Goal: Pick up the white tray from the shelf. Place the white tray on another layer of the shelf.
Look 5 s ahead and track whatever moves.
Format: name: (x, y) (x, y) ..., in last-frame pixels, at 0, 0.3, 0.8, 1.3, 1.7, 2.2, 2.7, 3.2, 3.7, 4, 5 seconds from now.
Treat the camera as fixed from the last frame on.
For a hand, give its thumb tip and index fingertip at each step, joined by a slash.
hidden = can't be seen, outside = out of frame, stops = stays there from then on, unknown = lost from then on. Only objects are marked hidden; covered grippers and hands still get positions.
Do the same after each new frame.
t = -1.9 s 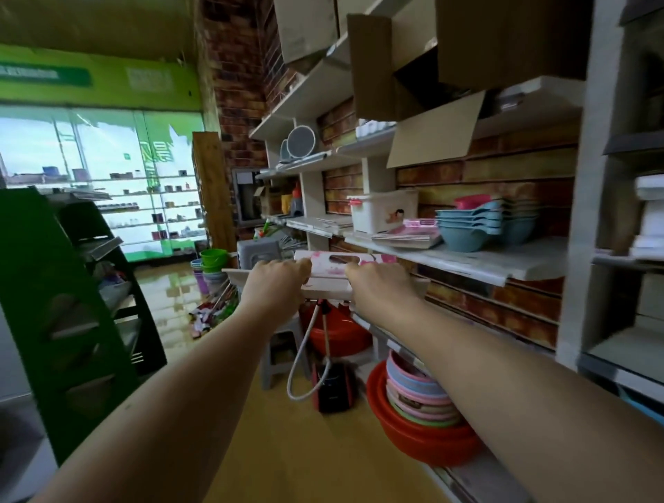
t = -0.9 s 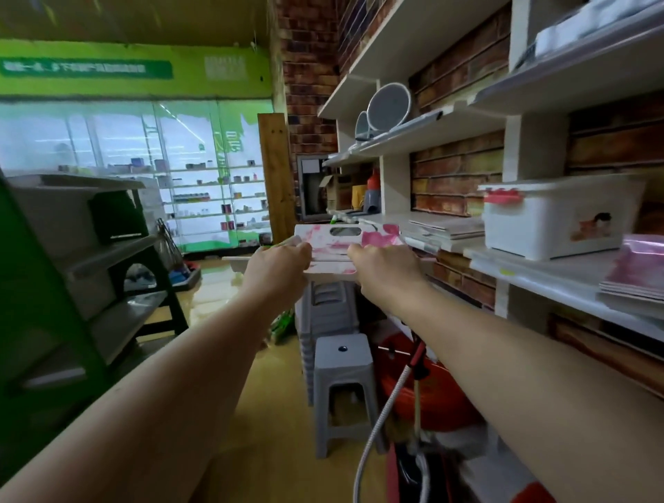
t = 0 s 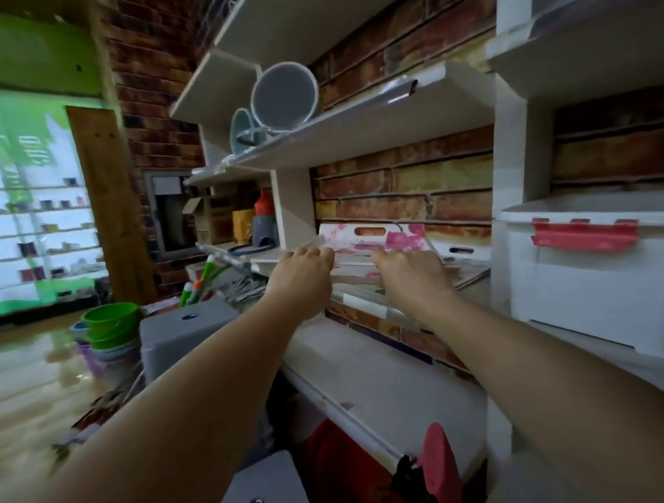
white tray with pink flowers: (363, 252) (379, 257) (391, 262) (397, 259) (404, 257) (412, 261) (411, 261) (411, 261) hidden hidden hidden
left hand: (325, 271)/(330, 256) (338, 267)/(341, 256) (348, 268)/(352, 259) (360, 271)/(362, 259) (372, 279)/(379, 261) (384, 283)/(390, 274) (386, 265)/(394, 262) (425, 283)/(443, 272) outside unknown
right hand: (396, 265)/(379, 253) (385, 271)/(376, 259) (386, 269)/(379, 260) (385, 268)/(382, 256) (383, 280)/(392, 261) (392, 294)/(405, 277) (381, 269)/(403, 253) (437, 317)/(466, 296) outside unknown

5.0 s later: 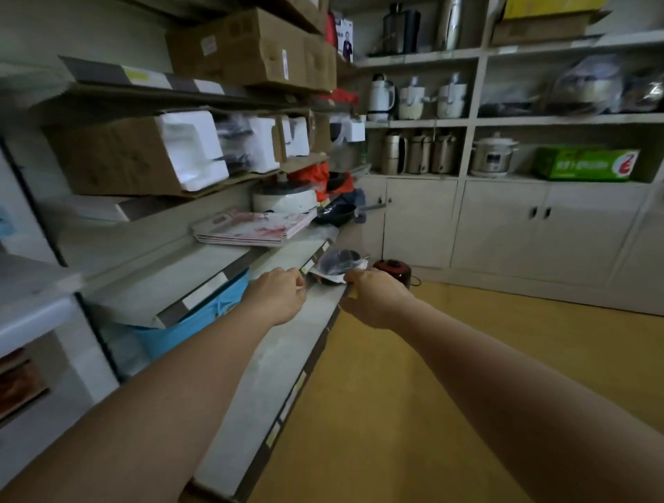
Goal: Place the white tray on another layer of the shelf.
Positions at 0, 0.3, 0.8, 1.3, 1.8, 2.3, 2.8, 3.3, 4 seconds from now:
white tray with red blossom branches: (254, 224) (254, 224) (254, 224) (254, 224) (262, 225) (261, 211) (271, 200) (323, 199) (377, 221)
left hand: (302, 284)/(298, 280) (329, 239)/(322, 239) (306, 218)/(299, 217) (303, 220)/(291, 227) (296, 224)/(288, 229) (289, 201)/(282, 195) (306, 187)/(302, 182) (383, 179)/(378, 172) (464, 186)/(455, 171)
right hand: (341, 297)/(345, 276) (357, 250)/(354, 234) (325, 220)/(319, 213) (314, 218)/(302, 213) (311, 216)/(297, 218) (302, 188)/(293, 186) (316, 180)/(308, 178) (380, 168)/(375, 168) (425, 171)/(426, 166)

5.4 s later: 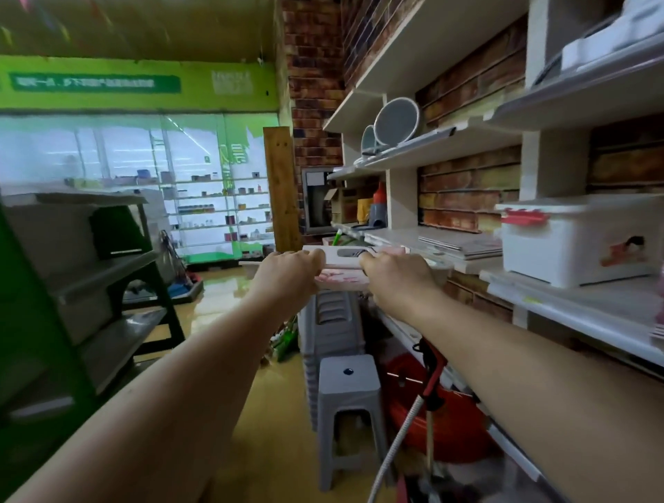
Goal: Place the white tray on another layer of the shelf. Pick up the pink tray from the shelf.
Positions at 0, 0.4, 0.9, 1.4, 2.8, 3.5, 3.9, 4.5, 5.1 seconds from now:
white tray with red blossom branches: (340, 268) (347, 241) (376, 225) (441, 238) (485, 244) (491, 244) (491, 244) hidden hidden
left hand: (322, 271)/(321, 256) (327, 244)/(328, 235) (351, 223)/(354, 217) (397, 230)/(401, 225) (440, 244)/(446, 242) (439, 244)/(449, 234) (447, 264)/(459, 265) (458, 363)/(484, 377) unknown
right hand: (378, 272)/(363, 254) (363, 240)/(355, 231) (371, 223)/(370, 217) (407, 231)/(408, 224) (438, 249)/(453, 245) (430, 249)/(443, 244) (434, 270)/(450, 272) (428, 386)/(470, 394) unknown

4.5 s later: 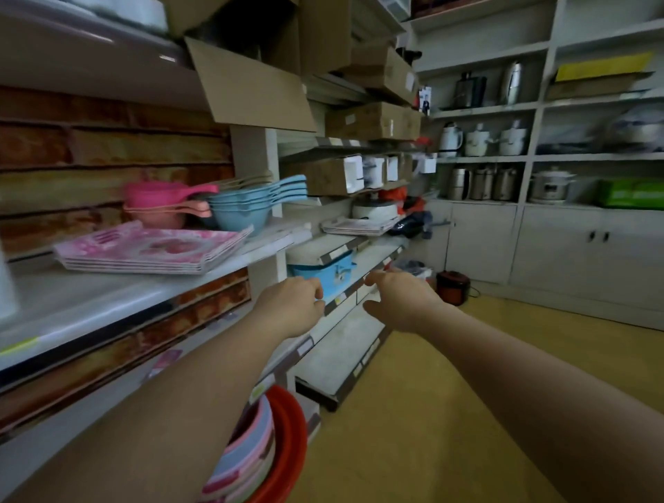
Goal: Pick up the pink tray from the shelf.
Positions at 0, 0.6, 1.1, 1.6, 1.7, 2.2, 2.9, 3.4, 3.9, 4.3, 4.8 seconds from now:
white tray with plaid and floral print: (362, 224) (362, 224) (362, 224) (362, 224) (362, 224) (362, 224) (367, 221) (391, 211) (420, 204) (454, 206) (485, 205)
left hand: (323, 294)/(321, 290) (398, 228)/(397, 230) (421, 213)/(418, 215) (403, 210)/(399, 212) (402, 210)/(397, 211) (395, 222)/(386, 220) (392, 223)/(386, 226) (406, 204)/(403, 203) (443, 200)/(438, 196) (479, 202)/(476, 200) (512, 204)/(511, 202)
right hand: (362, 300)/(363, 274) (413, 233)/(416, 229) (436, 214)/(432, 212) (418, 210)/(415, 207) (416, 210)/(413, 206) (407, 217)/(402, 216) (394, 221)/(390, 224) (414, 199)/(406, 198) (440, 193)/(436, 190) (463, 196)/(462, 193) (478, 200)/(482, 197)

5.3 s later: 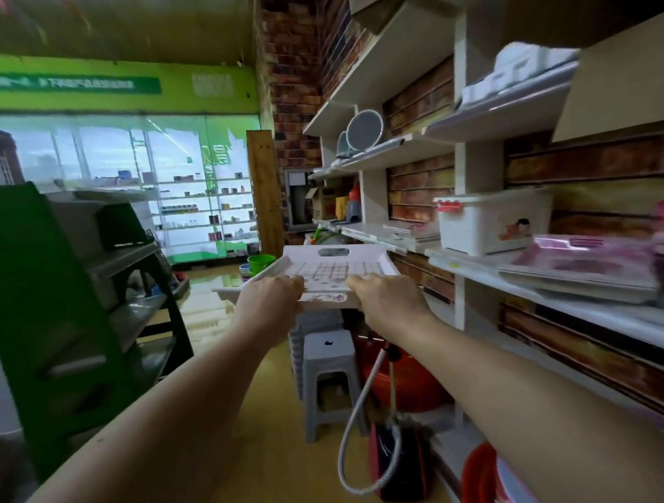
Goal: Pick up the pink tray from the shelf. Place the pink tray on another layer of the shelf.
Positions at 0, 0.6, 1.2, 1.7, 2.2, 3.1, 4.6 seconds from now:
white tray with plaid and floral print: (328, 274) (320, 222) (377, 219) (403, 220) (411, 222) (403, 225) (403, 225)
left hand: (301, 295)/(298, 287) (302, 228)/(303, 224) (361, 220)/(362, 219) (389, 221)/(392, 221) (399, 238)/(405, 231) (401, 232)/(408, 225) unknown
right hand: (368, 291)/(348, 280) (333, 225)/(327, 220) (381, 222)/(378, 216) (400, 223)/(402, 218) (401, 237)/(412, 231) (410, 238)/(419, 236) unknown

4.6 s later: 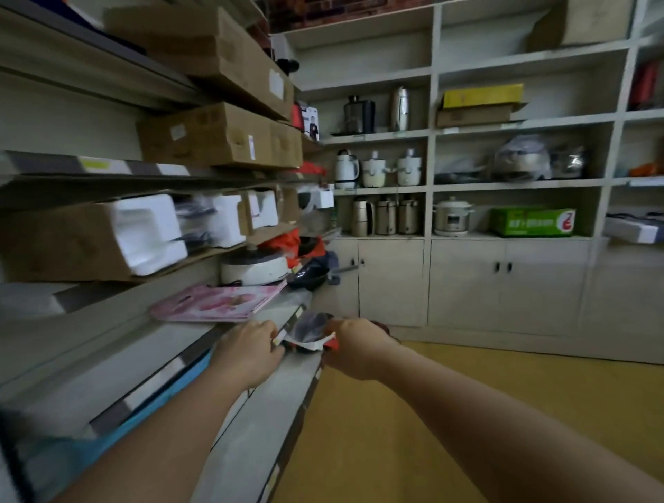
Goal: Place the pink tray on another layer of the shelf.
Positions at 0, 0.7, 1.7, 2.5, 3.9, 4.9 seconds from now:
pink floral tray: (218, 302) (218, 302) (235, 294) (249, 272) (311, 295) hidden
left hand: (284, 340)/(276, 332) (281, 292)/(270, 289) (265, 291)/(259, 291) (269, 262)/(264, 253) (388, 258)/(378, 249) unknown
right hand: (323, 344)/(319, 326) (301, 281)/(294, 273) (283, 282)/(271, 282) (290, 251)/(283, 249) (361, 244)/(359, 244) (240, 446)/outside

